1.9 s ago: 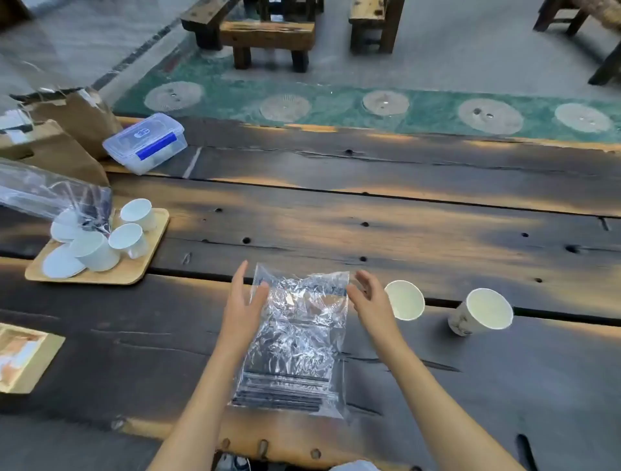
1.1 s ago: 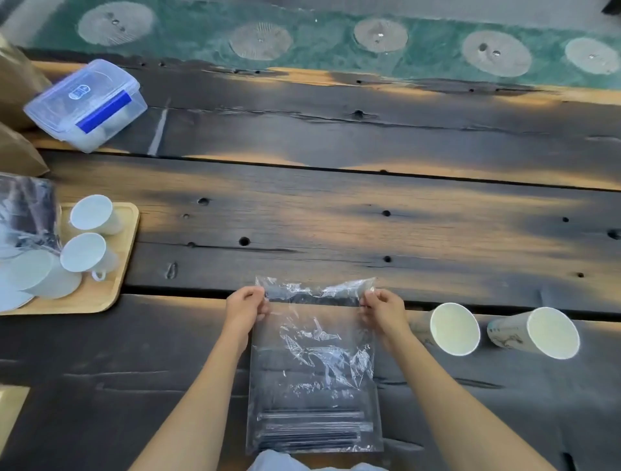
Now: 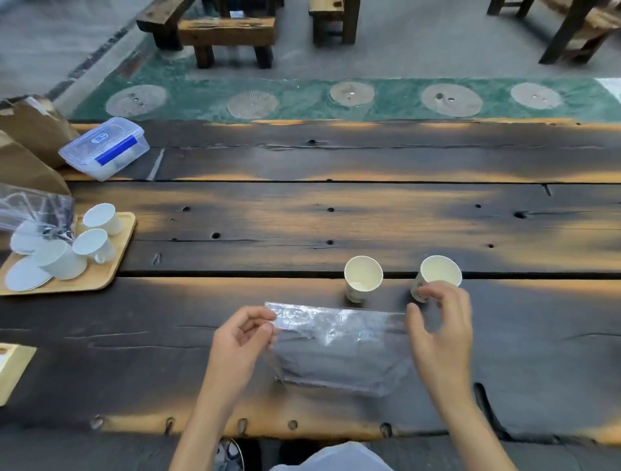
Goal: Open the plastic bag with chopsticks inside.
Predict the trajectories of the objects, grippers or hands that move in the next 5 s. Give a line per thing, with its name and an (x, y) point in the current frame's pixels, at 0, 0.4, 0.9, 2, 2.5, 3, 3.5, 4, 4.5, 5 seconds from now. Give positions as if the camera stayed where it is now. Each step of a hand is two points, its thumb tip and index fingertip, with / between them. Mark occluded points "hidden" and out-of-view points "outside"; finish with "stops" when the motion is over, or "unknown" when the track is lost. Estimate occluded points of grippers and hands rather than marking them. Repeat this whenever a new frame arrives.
clear plastic bag: (337, 348) (423, 369) (416, 381) (352, 373) (333, 373) (355, 362) (342, 270) (348, 309) (336, 318) (338, 319)
bunch of bare black chopsticks: (328, 386) (380, 409) (370, 409) (359, 415) (365, 407) (354, 421) (296, 333) (249, 331) (239, 320) (243, 318)
bunch of plastic-wrapped chopsticks: (328, 383) (379, 405) (370, 406) (359, 411) (365, 404) (356, 415) (300, 331) (253, 331) (244, 320) (248, 318)
left hand: (268, 327)/(274, 320) (346, 351)/(338, 329) (325, 355)/(317, 332) (281, 323)/(279, 312) (333, 316)/(324, 328) (290, 284)/(290, 268) (292, 321)/(317, 324) (269, 336)/(272, 330) (263, 331)/(261, 325) (267, 331)/(265, 324)
right hand: (411, 306)/(414, 294) (344, 353)/(346, 342) (352, 321)/(354, 329) (408, 350)/(415, 343) (393, 348)/(391, 351) (404, 325)/(403, 331) (410, 324)/(421, 326) (496, 274)/(514, 219) (443, 284)/(437, 295) (431, 304)/(436, 314)

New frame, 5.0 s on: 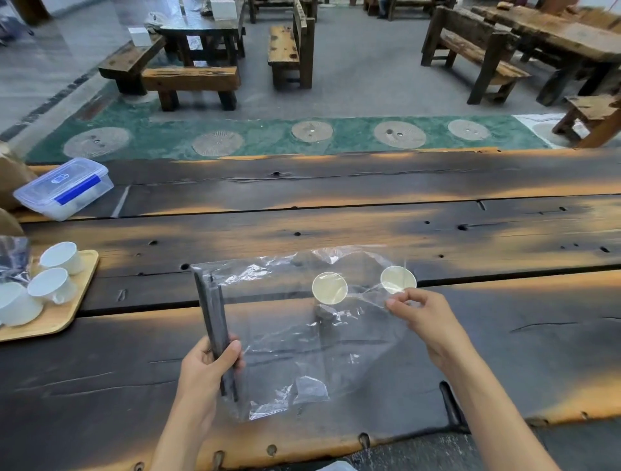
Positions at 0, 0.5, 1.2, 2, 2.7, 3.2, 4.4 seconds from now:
clear plastic bag: (306, 325) (326, 327) (382, 366) (367, 378) (377, 372) (396, 365) (340, 310)
bunch of bare black chopsticks: (215, 335) (232, 330) (268, 328) (304, 339) (312, 347) (325, 335) (352, 302)
bunch of plastic-wrapped chopsticks: (220, 335) (237, 331) (273, 330) (308, 341) (316, 349) (329, 337) (355, 305)
left hand: (239, 345)/(238, 340) (246, 340)/(248, 338) (282, 341)/(284, 335) (294, 346)/(292, 343) (284, 296)/(290, 306) (275, 288)/(280, 284) (282, 308)/(288, 315)
right hand: (385, 303)/(390, 310) (410, 298)/(414, 307) (317, 347)/(307, 309) (282, 337)/(286, 332) (287, 341)/(294, 343) (294, 332)/(299, 327) (344, 283)/(346, 287)

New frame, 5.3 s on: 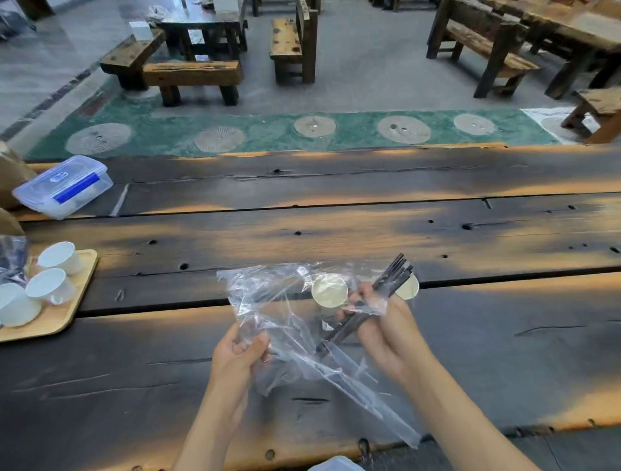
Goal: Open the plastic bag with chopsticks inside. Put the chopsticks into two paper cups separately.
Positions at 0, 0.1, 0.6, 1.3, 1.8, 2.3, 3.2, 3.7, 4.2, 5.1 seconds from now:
clear plastic bag: (310, 330) (291, 332) (235, 323) (171, 354) (179, 344) stops
bunch of bare black chopsticks: (364, 304) (368, 302) (338, 298) (304, 345) (295, 359) (290, 360) (290, 356) (290, 356) (291, 350) (255, 368)
bunch of plastic-wrapped chopsticks: (368, 308) (371, 306) (342, 303) (305, 354) (296, 365) (290, 368) stops
left hand: (270, 336)/(264, 317) (255, 338)/(251, 324) (196, 339)/(193, 338) (186, 380)/(186, 378) (189, 384)/(197, 401) (228, 435)/(230, 431) (254, 367)/(248, 369) (265, 353)/(266, 367) (286, 358)/(276, 357) (261, 364)/(267, 361)
right hand: (359, 286)/(360, 287) (362, 284)/(362, 287) (336, 278)/(336, 280) (294, 329)/(294, 327) (286, 349)/(290, 343) (297, 350)/(296, 346) (327, 373)/(319, 366) (321, 361)/(311, 357) (317, 363)/(308, 361) (300, 352)/(304, 356)

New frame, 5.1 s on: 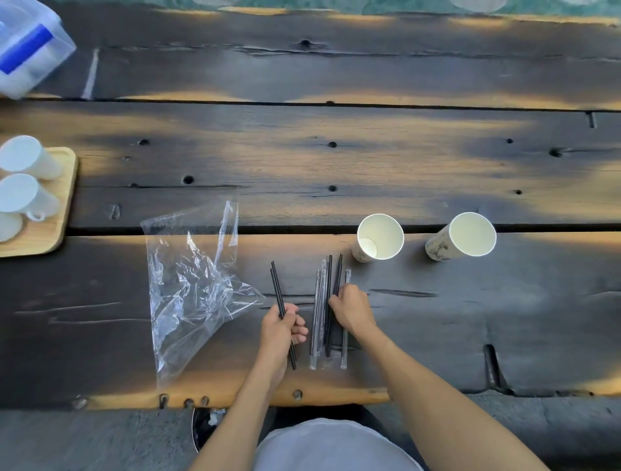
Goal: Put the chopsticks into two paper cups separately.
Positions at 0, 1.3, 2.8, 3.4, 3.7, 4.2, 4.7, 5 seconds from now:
bunch of bare black chopsticks: (283, 316) (286, 326) (412, 229) (395, 236) stops
bunch of plastic-wrapped chopsticks: (323, 317) (323, 317) (323, 317) (323, 317) (323, 317) (323, 318) (323, 334) (336, 346)
left hand: (291, 312)/(297, 311) (292, 320)/(301, 320) (316, 320)/(330, 327) (298, 316)/(306, 314) (312, 306)/(314, 299) (326, 317)/(331, 313) (323, 325)/(335, 331) (344, 327)/(351, 336)
right hand: (333, 299)/(339, 306) (318, 310)/(320, 313) (423, 224)/(423, 215) (445, 258)/(442, 247) (356, 309)/(350, 301) (333, 313)/(326, 306) (325, 304)/(326, 319) (341, 307)/(334, 309)

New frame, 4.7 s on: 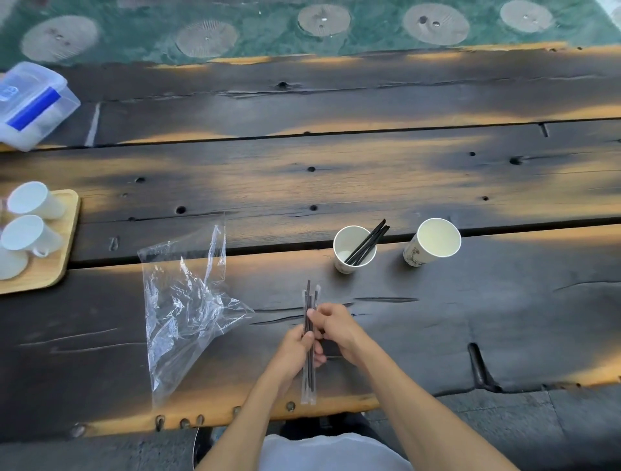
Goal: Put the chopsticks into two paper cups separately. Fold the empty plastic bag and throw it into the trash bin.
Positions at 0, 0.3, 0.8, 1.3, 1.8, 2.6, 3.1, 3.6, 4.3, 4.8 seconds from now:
clear plastic bag: (187, 299) (187, 299) (187, 299) (187, 299) (187, 299) (187, 299) (187, 299) (187, 299) (173, 309) (206, 307)
bunch of plastic-wrapped chopsticks: (310, 342) (320, 351) (356, 345) (396, 319) (518, 232) (445, 235) (456, 236) stops
left hand: (308, 333)/(320, 339) (327, 332)/(333, 340) (364, 337)/(375, 347) (382, 330)/(391, 348) (359, 338)/(343, 298) (349, 353)/(339, 303) (305, 343)/(293, 328) (187, 359)/(202, 356) (223, 334)/(230, 334) (244, 351)/(244, 358)
right hand: (309, 312)/(310, 327) (322, 314)/(317, 316) (361, 308)/(354, 306) (409, 307)/(412, 299) (531, 228)/(535, 223) (464, 228)/(468, 216) (439, 311)/(434, 305) (241, 311)/(245, 314) (228, 331)/(228, 336) (254, 278)/(251, 283)

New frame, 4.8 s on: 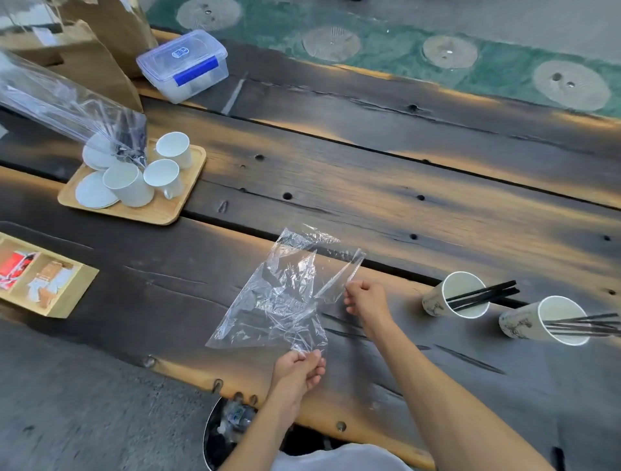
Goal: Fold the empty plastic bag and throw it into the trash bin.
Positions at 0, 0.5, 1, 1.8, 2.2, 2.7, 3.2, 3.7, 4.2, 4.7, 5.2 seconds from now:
clear plastic bag: (291, 296) (302, 298) (311, 279) (329, 284) (334, 308) (335, 310) (340, 308) (354, 306) (344, 302) (333, 302) (327, 316)
left hand: (320, 354)/(317, 360) (317, 392)/(313, 395) (336, 365)/(332, 368) (265, 338)/(271, 344) (265, 361)/(267, 372) (291, 334)/(293, 327) (295, 311)/(295, 309) (304, 245)/(297, 238) (302, 234)/(300, 226) (281, 247)/(286, 242) (261, 324)/(266, 314)
right hand: (348, 286)/(347, 292) (372, 279)/(372, 278) (351, 284)/(351, 296) (378, 346)/(385, 359) (392, 378)/(400, 392) (374, 342)/(372, 334) (380, 312)/(377, 306) (402, 258)/(408, 253) (390, 267)/(396, 263) (390, 259)/(392, 253) (401, 340)/(397, 315)

